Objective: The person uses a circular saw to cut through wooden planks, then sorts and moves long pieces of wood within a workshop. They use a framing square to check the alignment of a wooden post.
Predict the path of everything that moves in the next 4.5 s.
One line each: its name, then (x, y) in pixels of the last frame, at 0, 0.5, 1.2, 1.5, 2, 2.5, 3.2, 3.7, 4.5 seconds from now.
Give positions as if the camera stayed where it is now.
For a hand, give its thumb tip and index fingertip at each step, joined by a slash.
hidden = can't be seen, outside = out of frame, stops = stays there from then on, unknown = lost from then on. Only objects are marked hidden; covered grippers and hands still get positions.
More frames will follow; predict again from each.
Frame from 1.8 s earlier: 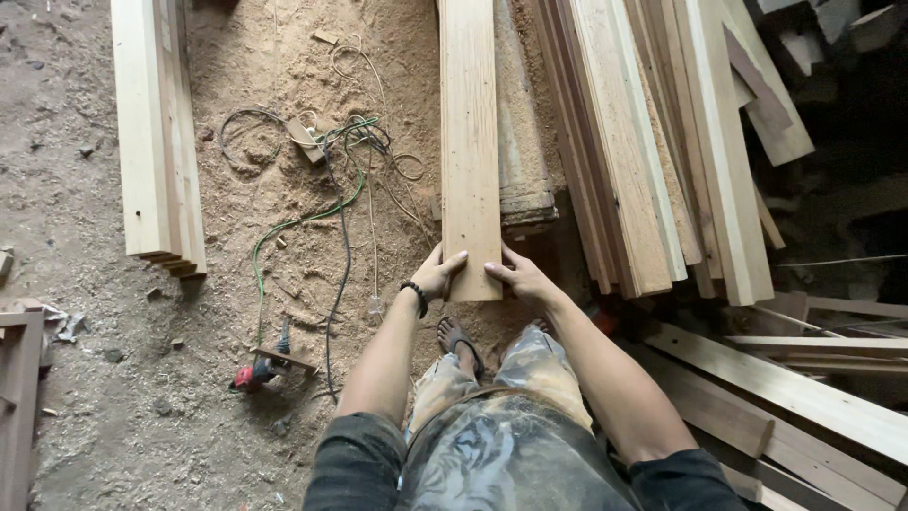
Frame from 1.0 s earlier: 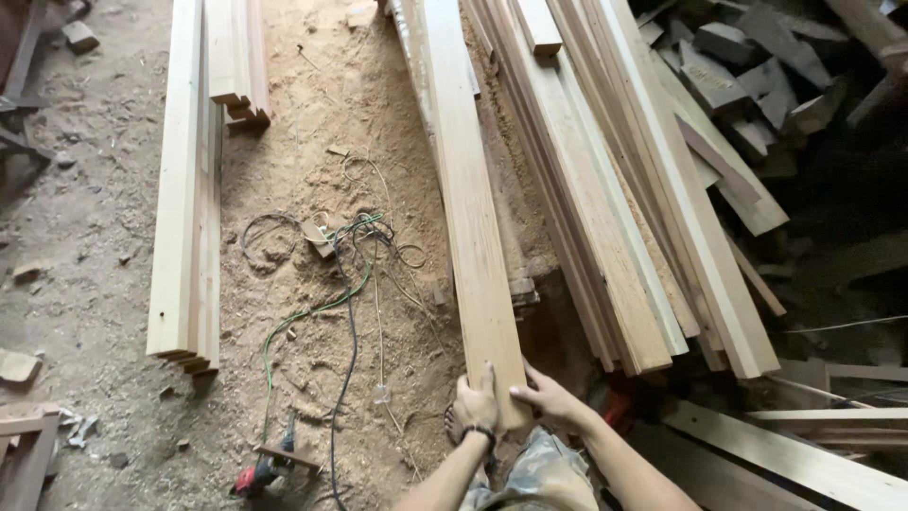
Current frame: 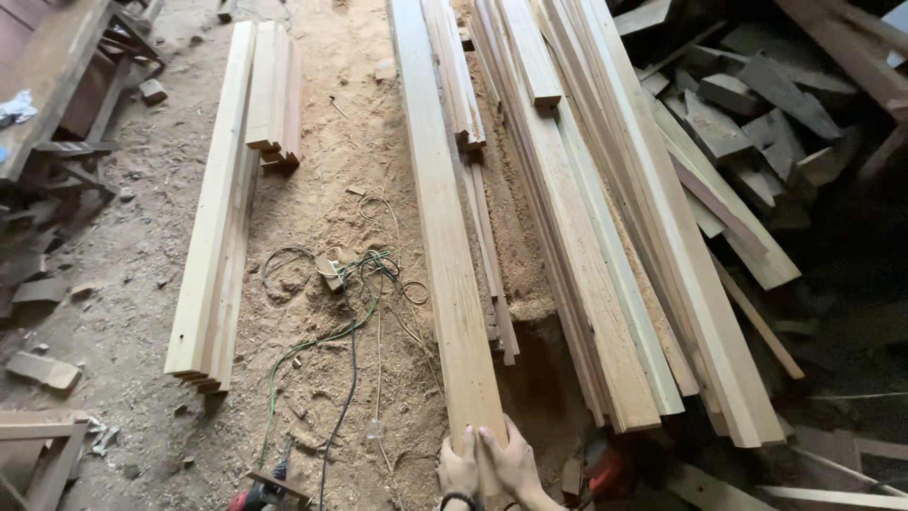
long light wooden plank: (441, 227) (452, 270) (463, 130) stops
dark metal framing square: hidden hidden outside outside outside outside (698, 480) (484, 257) (400, 68)
left hand: (472, 436)/(460, 445) (478, 433)/(471, 440) (521, 484)/(524, 438) (540, 508)/(553, 475) outside outside (690, 503)/(673, 501) (475, 258)/(475, 265) (346, 59)/(348, 65)
right hand: (483, 436)/(492, 425) (494, 463)/(499, 450) (523, 467)/(510, 459) (515, 483)/(501, 474) outside outside outside/(650, 505) (516, 313)/(502, 316) (439, 97)/(440, 100)

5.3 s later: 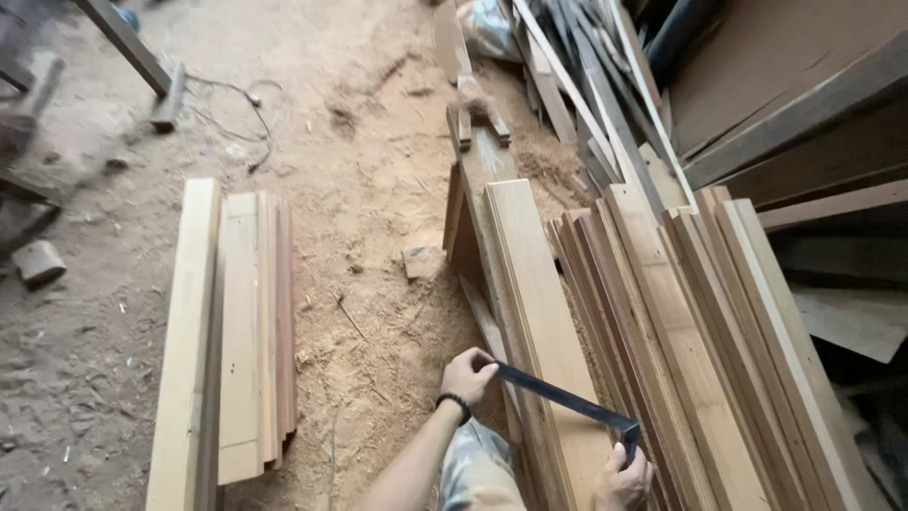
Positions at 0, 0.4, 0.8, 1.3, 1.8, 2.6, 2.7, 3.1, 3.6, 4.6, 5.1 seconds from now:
dark metal framing square: (570, 400) (544, 236) (549, 210) (546, 228) (595, 240) (576, 258) (574, 294) outside outside outside outside
left hand: (495, 374)/(493, 374) (477, 235)/(476, 234) (488, 232)/(484, 225) (491, 240)/(479, 230) (523, 204)/(528, 194) (514, 228)/(515, 212) (521, 251)/(526, 233) (562, 416)/(584, 403) outside outside outside
right hand: (627, 446)/(640, 449) (597, 275)/(603, 274) (600, 214)/(601, 208) (595, 224)/(597, 222) (621, 285)/(636, 291) (595, 319)/(604, 322) (581, 360)/(587, 365) outside outside outside outside

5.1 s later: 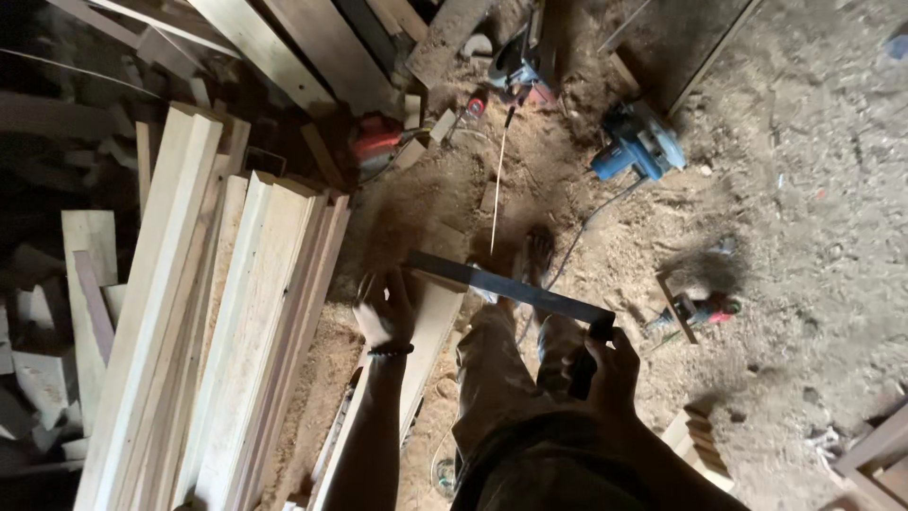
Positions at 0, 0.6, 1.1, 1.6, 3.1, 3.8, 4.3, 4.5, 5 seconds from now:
dark metal framing square: (522, 292) (507, 282) (521, 132) outside outside hidden hidden hidden hidden
blue and grey circular saw: (637, 143) (637, 143) (637, 143) (637, 143) (768, 98) (494, 221) (495, 218) (495, 223) (501, 217)
left hand: (394, 283)/(402, 289) (395, 280)/(407, 289) (451, 140)/(434, 128) (568, 125)/(554, 121) (589, 128)/(572, 122) (505, 309)/(525, 314) (492, 264)/(493, 268) (498, 268)/(506, 275) (501, 266)/(500, 270)
right hand: (588, 348)/(590, 351) (587, 363)/(588, 361) (597, 192)/(584, 203) (624, 53)/(621, 68) (745, 249)/(735, 205) (545, 324)/(536, 282) (518, 328)/(524, 275) (517, 337)/(520, 279) (521, 328)/(517, 273)

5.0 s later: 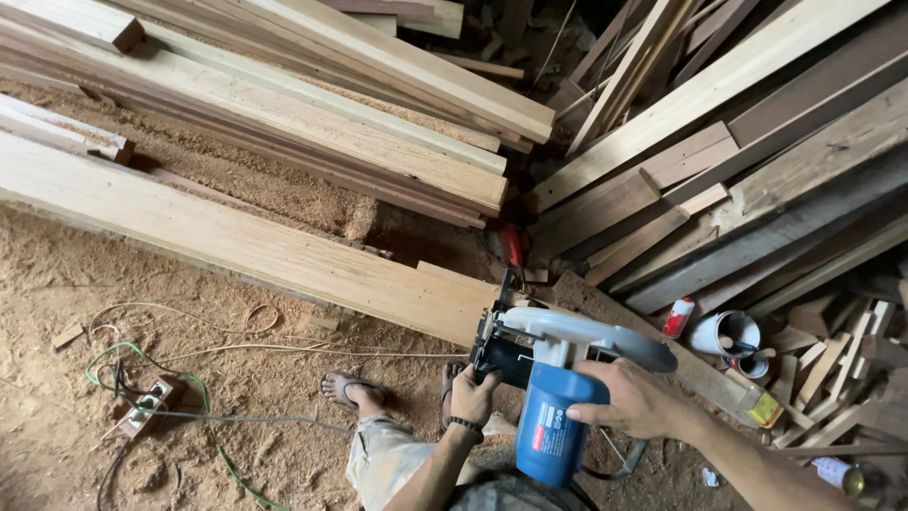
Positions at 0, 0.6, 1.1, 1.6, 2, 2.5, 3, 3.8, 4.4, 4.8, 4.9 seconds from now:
blue and grey circular saw: (563, 380) (528, 363) (479, 346) (421, 327) (370, 312) (302, 289) (216, 257) (95, 215) (7, 189) outside outside
left hand: (501, 380)/(497, 380) (473, 370)/(469, 368) (432, 355)/(426, 353) (378, 339)/(373, 337) (332, 324)/(329, 321) (272, 303)/(271, 300) (201, 278)/(199, 276) (96, 240)/(93, 237) (17, 219)/(19, 216) outside outside
right hand: (573, 421)/(572, 407) (522, 405)/(534, 396) (458, 384)/(469, 378) (374, 360)/(397, 356) (313, 335)/(336, 331) (223, 307)/(253, 298) (94, 261)/(127, 257) outside outside outside outside

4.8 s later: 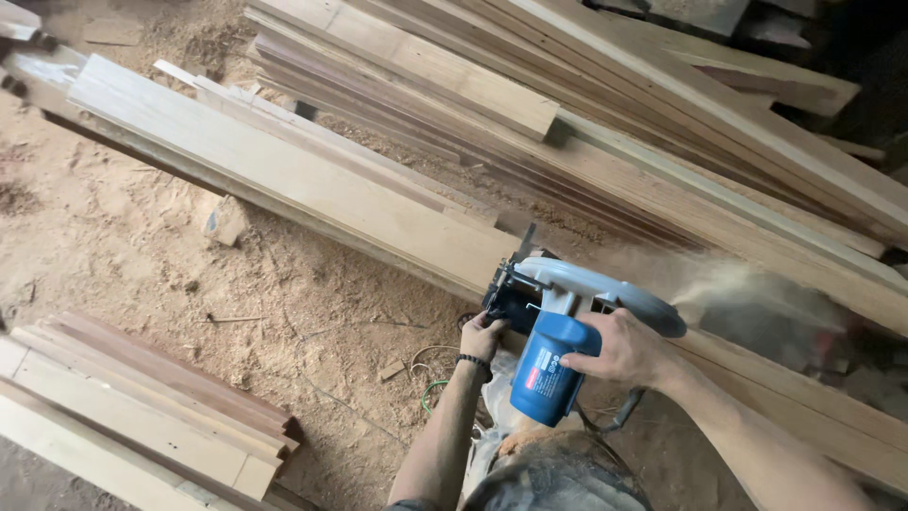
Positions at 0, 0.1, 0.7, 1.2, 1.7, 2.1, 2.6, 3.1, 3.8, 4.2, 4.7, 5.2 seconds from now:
blue and grey circular saw: (563, 326) (548, 318) (457, 274) (381, 243) (321, 211) (270, 196) (197, 168) (145, 146) (112, 136) (108, 128) (114, 128) (79, 102)
left hand: (512, 326)/(509, 320) (501, 319)/(498, 313) (424, 287)/(423, 281) (360, 258)/(357, 255) (312, 235)/(311, 232) (268, 222)/(267, 219) (203, 198)/(199, 196) (139, 173)/(138, 169) (107, 164)/(106, 164) (106, 164)/(76, 165) (103, 166)/(64, 162) (68, 129)/(88, 134)
right hand: (561, 365)/(588, 358) (543, 358)/(571, 349) (435, 309)/(458, 303) (337, 264)/(362, 260) (262, 224)/(286, 221) (191, 193)/(216, 192) (96, 149)/(135, 150) (36, 138)/(80, 129) outside/(30, 111) outside/(15, 99) outside/(20, 95) outside

